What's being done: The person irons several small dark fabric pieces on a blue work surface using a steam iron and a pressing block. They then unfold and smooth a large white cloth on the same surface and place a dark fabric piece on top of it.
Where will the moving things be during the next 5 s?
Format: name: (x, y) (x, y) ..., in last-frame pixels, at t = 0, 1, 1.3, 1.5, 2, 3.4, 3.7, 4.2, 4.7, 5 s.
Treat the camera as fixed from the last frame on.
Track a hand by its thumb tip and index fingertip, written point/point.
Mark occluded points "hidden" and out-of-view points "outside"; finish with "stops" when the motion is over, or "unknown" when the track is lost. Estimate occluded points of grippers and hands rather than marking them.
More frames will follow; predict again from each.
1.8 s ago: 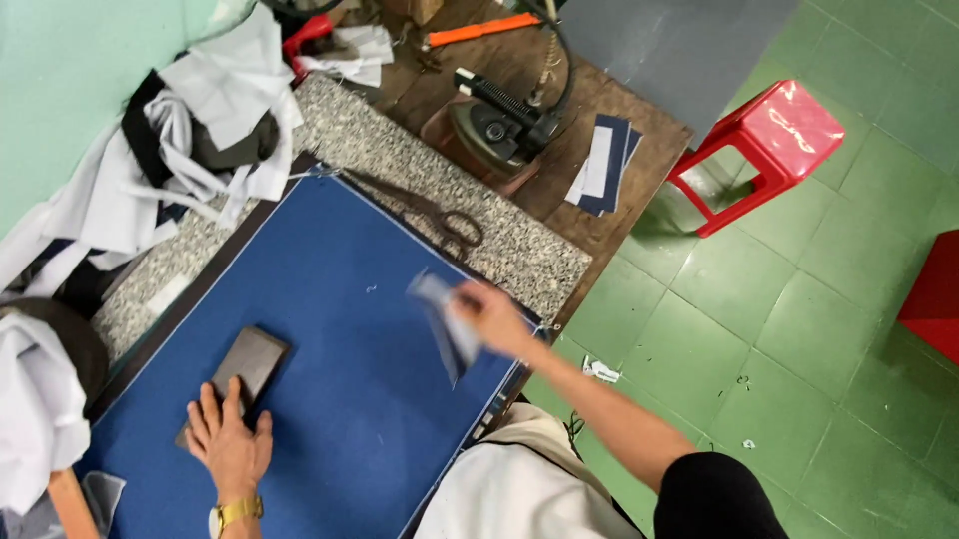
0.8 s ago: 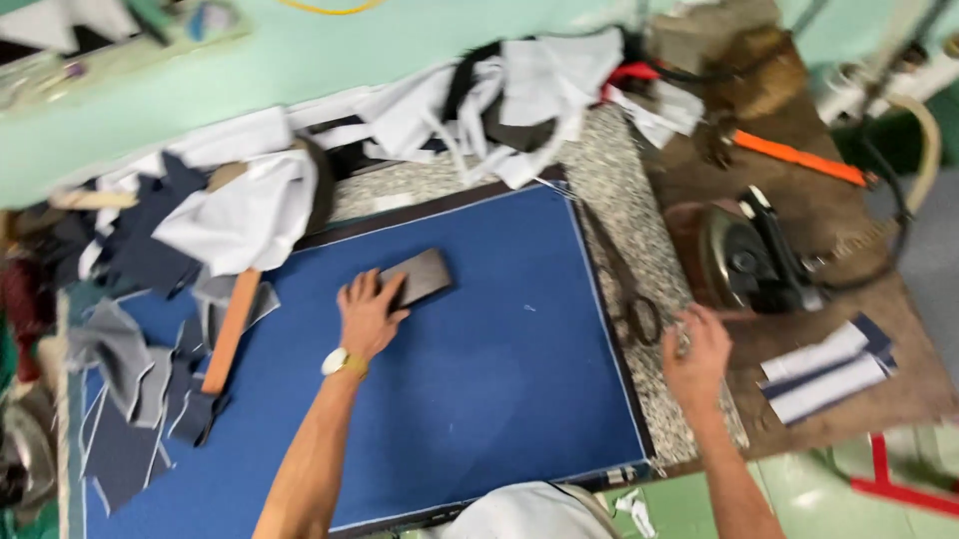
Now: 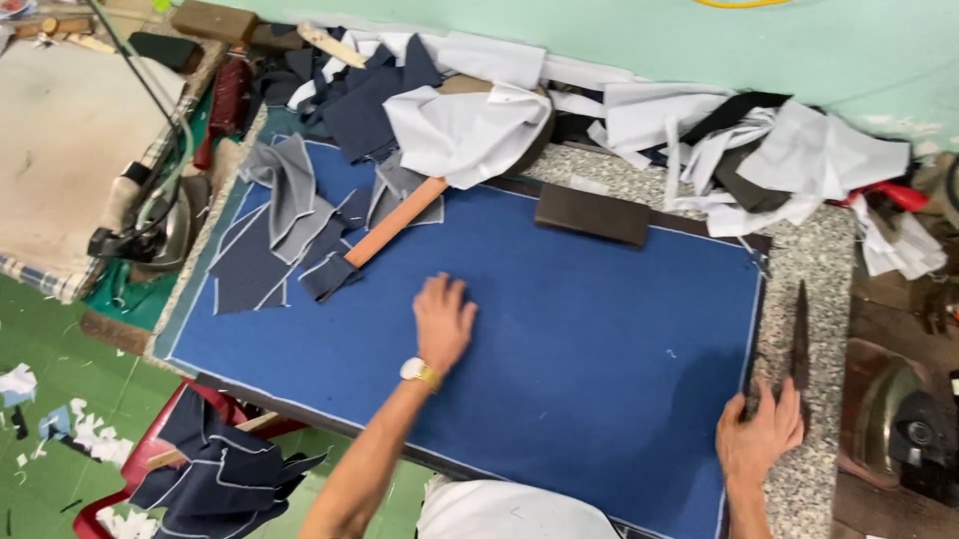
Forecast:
steam iron: (914, 430) (914, 430) (914, 430) (914, 430) (914, 430) (881, 509) (680, 429) (530, 335) (512, 334) (602, 382)
wooden ruler: (396, 222) (337, 187) stops
small tapered navy fabric piece: hidden (343, 254) (343, 247) (415, 250) (601, 383) (564, 348) (574, 358) stops
left hand: (472, 305)/(462, 283) (362, 226)/(341, 214) (343, 217)/(337, 214) (402, 250)/(406, 249) (582, 378)/(576, 359) (556, 396)/(548, 343) (521, 385)/(522, 337) (408, 311)/(398, 288) (336, 255)/(306, 256) (333, 242)/(324, 254)
right hand: (743, 396)/(758, 381) (635, 398)/(652, 385) (637, 396)/(650, 378) (635, 397)/(649, 380) (743, 430)/(751, 409) (895, 466)/(917, 484) (652, 415)/(683, 405) (474, 324)/(503, 318) (461, 315)/(491, 317) (566, 350)/(593, 362)

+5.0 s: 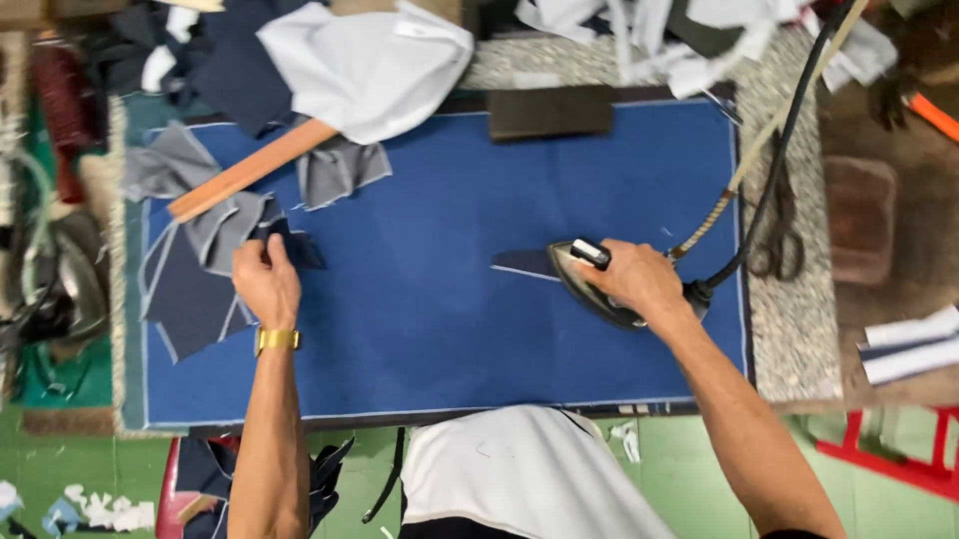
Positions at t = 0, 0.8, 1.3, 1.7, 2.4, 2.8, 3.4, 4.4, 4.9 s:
steam iron: (617, 283) (700, 312) (695, 301) (642, 254) (484, 239) (528, 237) (691, 274) (633, 314) (461, 303)
small tapered navy fabric piece: (291, 247) (569, 234) (572, 235) (564, 234) stops
small pointed navy fabric strip: (258, 289) (258, 289) (258, 289) (258, 289) (258, 289) (268, 241) (525, 251) (553, 304) (553, 304)
left hand: (276, 237)/(272, 253) (538, 236)/(549, 239) (553, 259)/(565, 237) (538, 267)/(544, 245) (321, 270)/(289, 259) (308, 256)/(302, 260) (516, 246)/(519, 247) (400, 331)/(400, 324) (239, 318)/(214, 315)
right hand: (573, 265)/(602, 267) (672, 281)/(693, 291) (667, 271)/(689, 273) (598, 230)/(622, 232) (423, 252)/(453, 242) (468, 227)/(502, 230) (665, 228)/(693, 251) (599, 309)/(620, 294) (397, 319)/(426, 297)

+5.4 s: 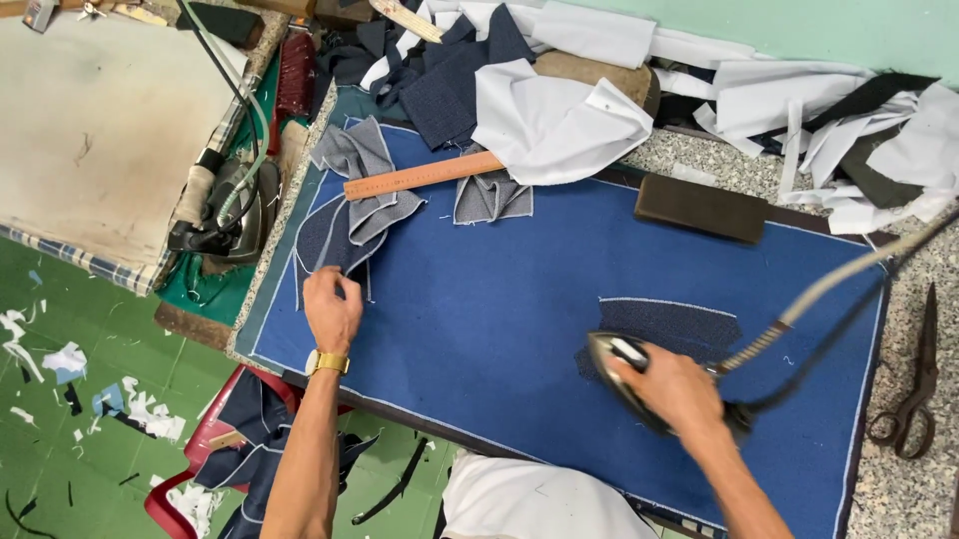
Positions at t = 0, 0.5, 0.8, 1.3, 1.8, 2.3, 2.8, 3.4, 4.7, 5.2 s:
steam iron: (653, 383) (788, 436) (799, 446) (799, 446) (803, 454) (815, 452) (833, 456) (830, 454) (828, 448) (687, 331)
small tapered navy fabric piece: hidden hidden hidden (397, 200) (396, 206) (458, 233) (703, 369) (669, 323) (705, 289) (705, 289)
curved navy fabric piece: (339, 244) (446, 317) (509, 321) stops
grey fabric piece with white edging: (367, 180) (367, 180) (367, 180) (342, 159) (341, 193) stops
left hand: (341, 279)/(345, 281) (428, 280)/(429, 291) (418, 254)/(406, 231) (318, 165)/(317, 161) (399, 211)/(370, 220) (430, 236)/(443, 223) (712, 346)/(717, 343) (647, 309)/(640, 285) (604, 267)/(601, 254) (538, 357)/(537, 349)
right hand: (604, 367)/(628, 375) (777, 387)/(796, 430) (792, 398)/(823, 424) (793, 402)/(820, 436) (798, 409)/(824, 441) (815, 398)/(828, 439) (811, 405)/(824, 429) (806, 404)/(817, 425) (803, 396)/(813, 414) (639, 304)/(661, 311)

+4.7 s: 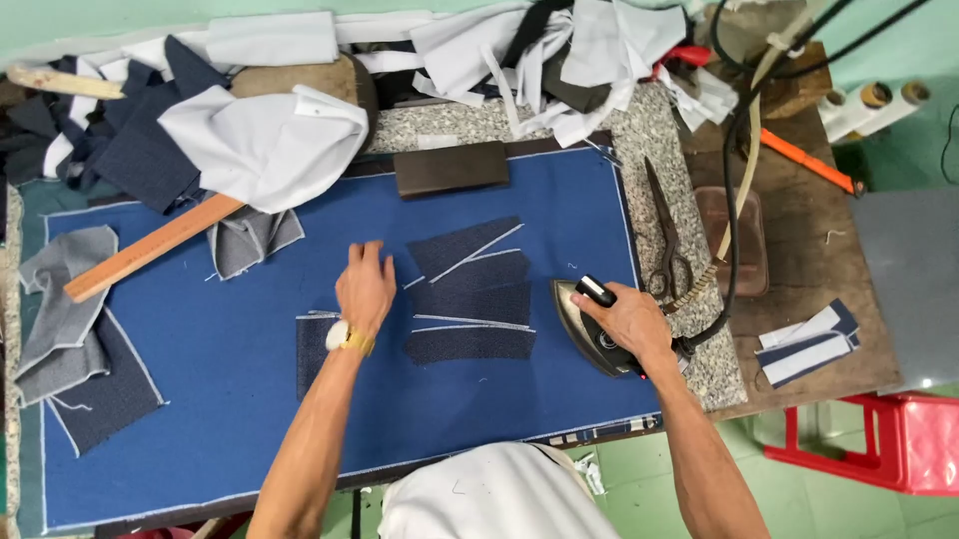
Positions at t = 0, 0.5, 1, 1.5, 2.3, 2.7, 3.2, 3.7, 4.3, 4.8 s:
steam iron: (608, 326) (469, 288) (495, 256) (606, 260) (610, 267) (611, 267) (609, 266) (604, 265) (604, 265) (615, 264)
small tapered navy fabric piece: (482, 275) (482, 275) (482, 275) (482, 275) (482, 275) (482, 275) (516, 293) (489, 311) hidden hidden
small tapered navy fabric piece: (462, 246) (462, 246) (462, 246) (462, 246) (476, 268) (476, 271) (529, 280) (487, 302) (520, 325) (483, 338)
left hand: (386, 259)/(380, 248) (362, 373)/(357, 366) (368, 345)/(365, 339) (428, 247)/(414, 228) (425, 275)/(422, 267) (441, 287)/(429, 270) (522, 289)/(526, 277) (447, 304)/(439, 288) (520, 332)/(516, 316) (453, 346)/(443, 329)
right hand: (572, 296)/(594, 303) (410, 284)/(441, 278) (446, 240)/(475, 240) (582, 217)/(610, 232) (588, 223)/(615, 243) (588, 223)/(614, 244) (586, 223)/(613, 240) (587, 224)/(611, 239) (586, 223)/(611, 240) (609, 216)/(627, 199)

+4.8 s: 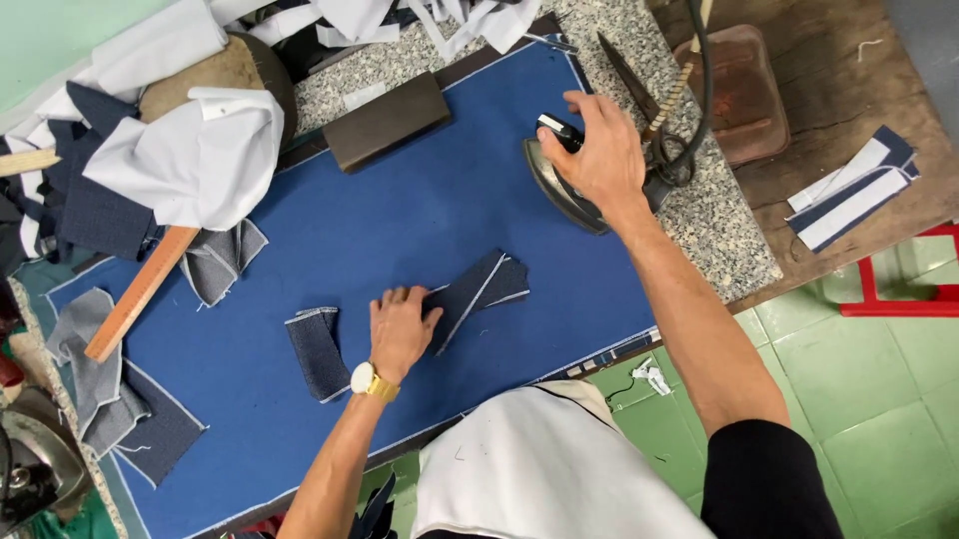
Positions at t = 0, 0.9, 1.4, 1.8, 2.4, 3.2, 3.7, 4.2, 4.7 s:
small tapered navy fabric piece: (466, 295) (631, 336) (916, 195) (795, 221) stops
curved navy fabric piece: (318, 353) (318, 353) (318, 353) (318, 353) (369, 340) (180, 409) (192, 408) stops
curved navy fabric piece: (159, 427) (159, 427) (159, 427) (159, 427) (159, 427) (159, 427) (147, 436) (147, 430) (121, 437)
left hand: (438, 311)/(424, 297) (603, 343)/(604, 325) (550, 345)/(554, 337) (387, 366)/(379, 360) (388, 343)/(390, 359) (209, 390)/(164, 415) (186, 403)/(187, 402) (232, 394)/(222, 387) (250, 278)/(221, 263)
right hand: (542, 128)/(566, 99) (620, 311)/(600, 298) (908, 219)/(907, 181) (847, 243)/(862, 229) (502, 308)/(487, 303) (483, 327)/(475, 329) (487, 336)/(480, 337) (501, 315)/(494, 305) (550, 177)/(573, 123)

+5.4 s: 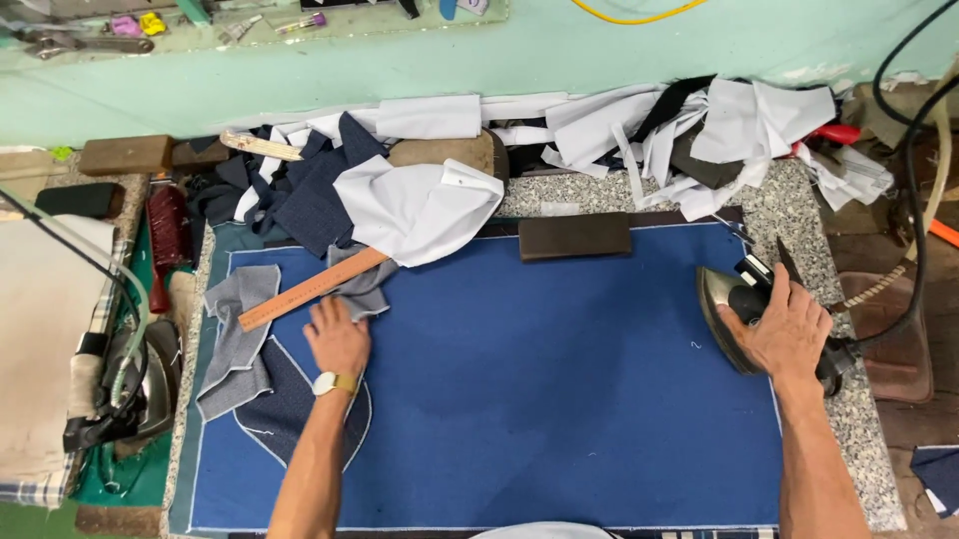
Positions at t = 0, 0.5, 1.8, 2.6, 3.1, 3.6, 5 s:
large white cloth: (418, 210) (419, 208) (455, 291) (544, 329) (499, 322) (525, 332) (525, 320)
grey fabric piece with white edging: (360, 287) (328, 314) stops
left hand: (363, 316)/(337, 296) (399, 268)/(387, 256) (459, 277)/(461, 273) (433, 346)/(447, 331) (342, 232)/(358, 224) (568, 288)/(593, 270) (437, 409)/(418, 395)
right hand: (719, 305)/(782, 264) (720, 308)/(781, 263) (518, 322)/(559, 279) (649, 290)/(619, 272) (592, 328)/(571, 323) (632, 434)/(630, 423) (644, 385)/(643, 388)

